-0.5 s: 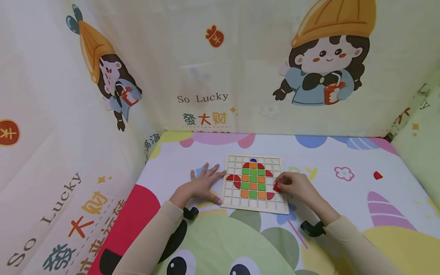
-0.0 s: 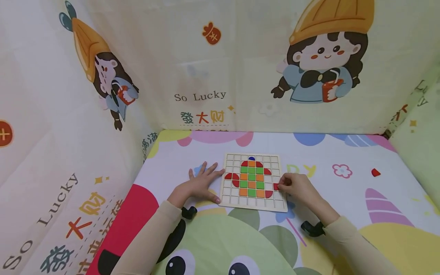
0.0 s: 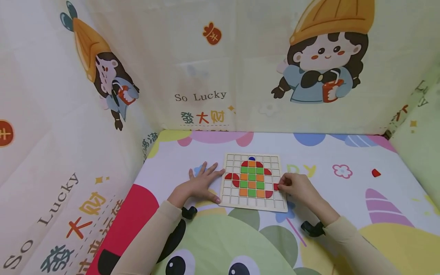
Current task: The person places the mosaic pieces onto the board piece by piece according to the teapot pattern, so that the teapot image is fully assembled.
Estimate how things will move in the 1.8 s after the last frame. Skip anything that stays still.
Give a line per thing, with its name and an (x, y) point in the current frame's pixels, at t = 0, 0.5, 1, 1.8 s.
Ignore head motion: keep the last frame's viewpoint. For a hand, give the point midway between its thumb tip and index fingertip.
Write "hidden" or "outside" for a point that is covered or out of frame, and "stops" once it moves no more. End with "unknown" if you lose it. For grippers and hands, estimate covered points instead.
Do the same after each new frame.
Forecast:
red mosaic piece: (376, 173) (376, 173) (366, 173) hidden
right hand: (279, 189) (318, 169) (366, 176) unknown

